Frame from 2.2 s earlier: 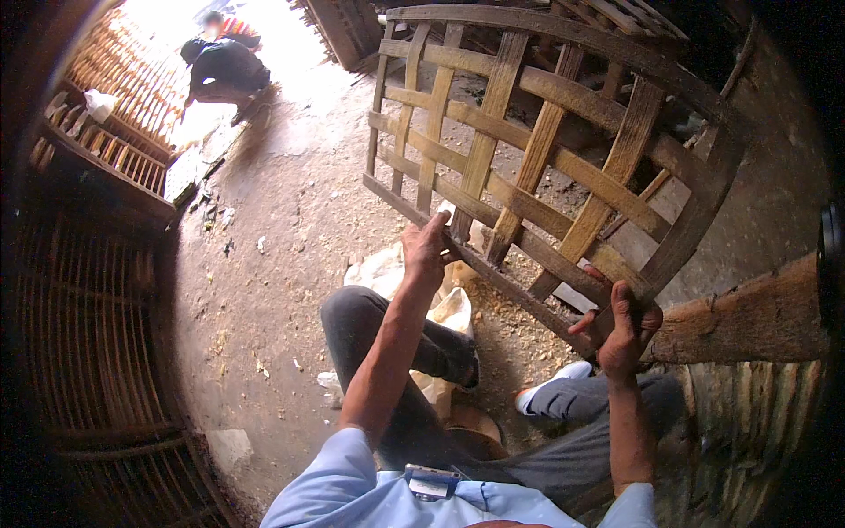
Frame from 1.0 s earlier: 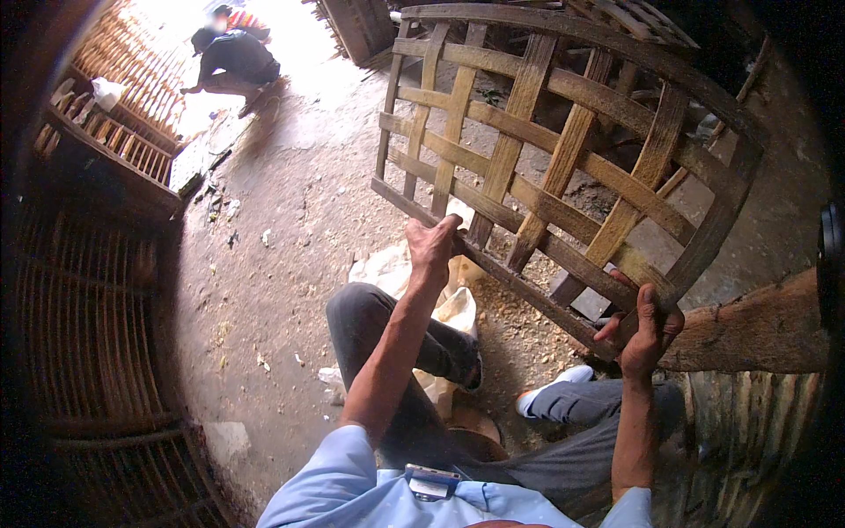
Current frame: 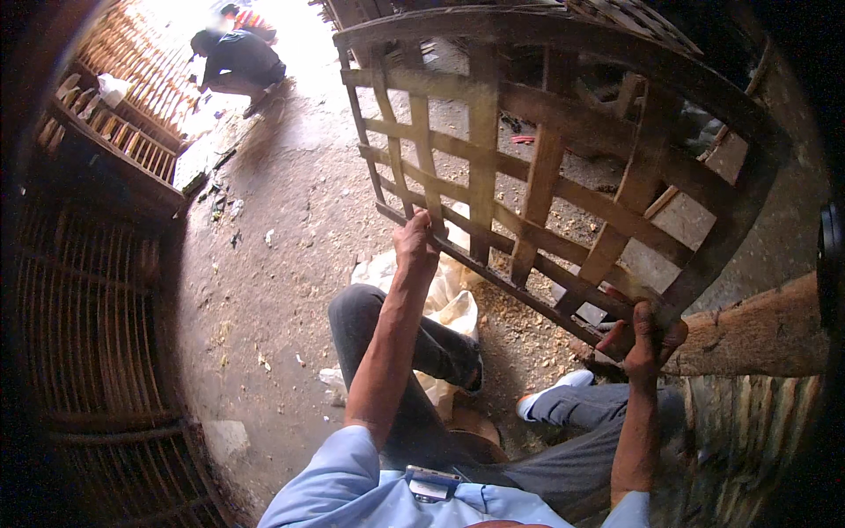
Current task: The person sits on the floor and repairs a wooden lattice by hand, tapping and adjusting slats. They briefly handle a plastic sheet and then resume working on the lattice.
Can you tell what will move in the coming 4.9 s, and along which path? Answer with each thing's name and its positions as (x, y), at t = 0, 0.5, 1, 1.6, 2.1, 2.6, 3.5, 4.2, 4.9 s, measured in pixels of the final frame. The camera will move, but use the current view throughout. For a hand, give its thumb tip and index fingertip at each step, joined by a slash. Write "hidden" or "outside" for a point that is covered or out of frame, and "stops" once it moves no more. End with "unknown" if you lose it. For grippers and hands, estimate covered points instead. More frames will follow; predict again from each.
woven wooden lattice panel: (539, 166) (582, 148) (578, 147) (584, 144) (585, 149) (580, 153) (575, 157) (561, 158) (572, 151)
left hand: (426, 210)/(424, 206) (376, 186)/(389, 175) (394, 188)/(409, 193) (399, 190)/(412, 197) (432, 204)/(435, 197) (437, 203)/(442, 212) (487, 229)/(485, 227) (502, 249)/(494, 235) (503, 242)/(501, 229)
right hand: (649, 301)/(631, 298) (696, 279)/(672, 272) (686, 278)/(666, 275) (692, 288)/(669, 275) (689, 280)/(667, 278) (674, 289)/(653, 294) (663, 287)/(644, 284) stops

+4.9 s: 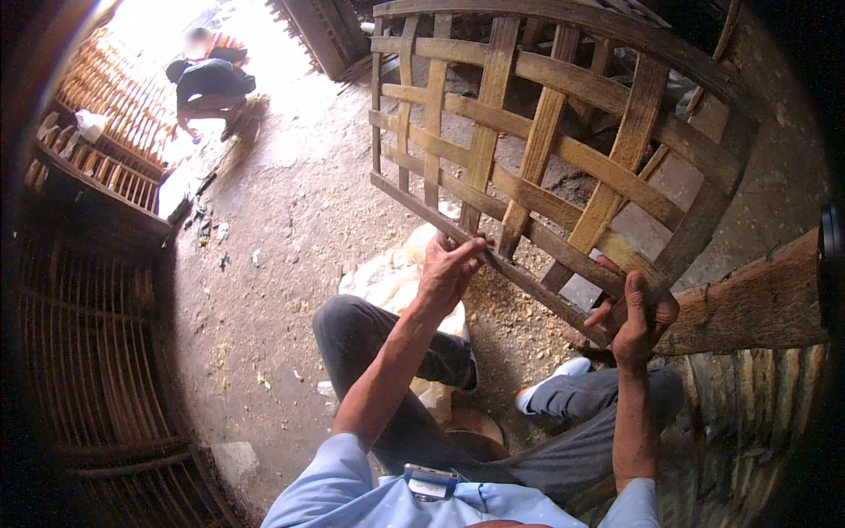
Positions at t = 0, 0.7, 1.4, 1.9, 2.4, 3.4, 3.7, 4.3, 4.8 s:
woven wooden lattice panel: (533, 140) (531, 140) (500, 167) (531, 149) (511, 164) (520, 161) (533, 153) (538, 152) (504, 167)
left hand: (475, 239)/(473, 227) (478, 244)/(480, 235) (439, 226)/(445, 229) (467, 234)/(472, 221) (510, 270)/(507, 257) (510, 263)/(504, 255) (520, 268)/(518, 262) (538, 289)/(541, 278) (545, 302)/(539, 291)
right hand: (638, 273)/(616, 269) (631, 274)/(612, 271) (601, 294)/(587, 287) (621, 279)/(610, 267) (599, 289)/(585, 284) (600, 286)/(582, 277) (611, 278)/(592, 268) (606, 273)/(590, 262) (573, 292)/(560, 283)

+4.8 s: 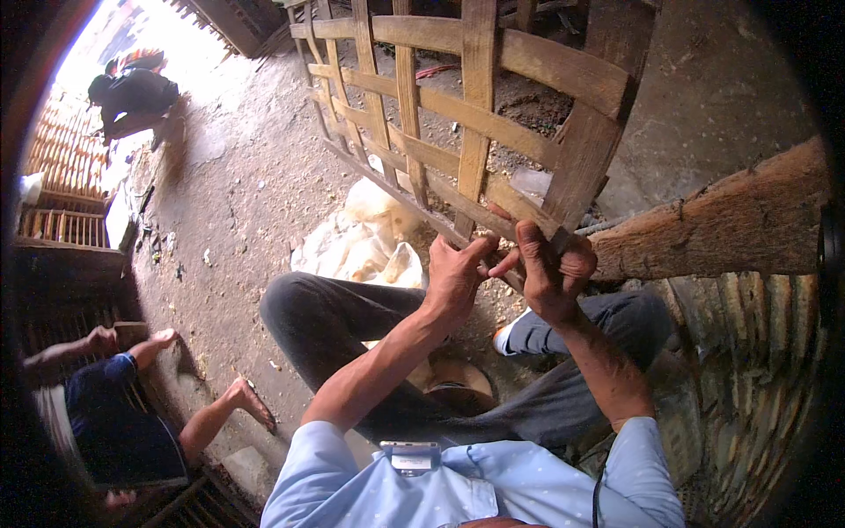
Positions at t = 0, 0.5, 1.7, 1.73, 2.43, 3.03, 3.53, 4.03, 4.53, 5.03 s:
woven wooden lattice panel: (420, 100) (445, 90) (444, 84) (446, 88) (449, 87) (456, 70) (446, 83) (461, 84) (451, 85) (459, 85)
left hand: (496, 239)/(488, 228) (500, 236)/(501, 225) (450, 177)/(438, 170) (446, 178)/(439, 169) (400, 167)/(418, 165) (351, 173)/(374, 158) (358, 166)/(384, 172) (380, 172)/(392, 169) (372, 168)/(387, 176) (371, 170)/(391, 181)
right hand: (522, 225)/(506, 217) (552, 197)/(525, 196) (611, 166)/(595, 156) (611, 165)/(595, 157) (603, 161)/(580, 158) (608, 164)/(580, 161) (596, 166)/(567, 163) (597, 166)/(566, 162) (593, 166)/(565, 164) (595, 165)/(573, 160)

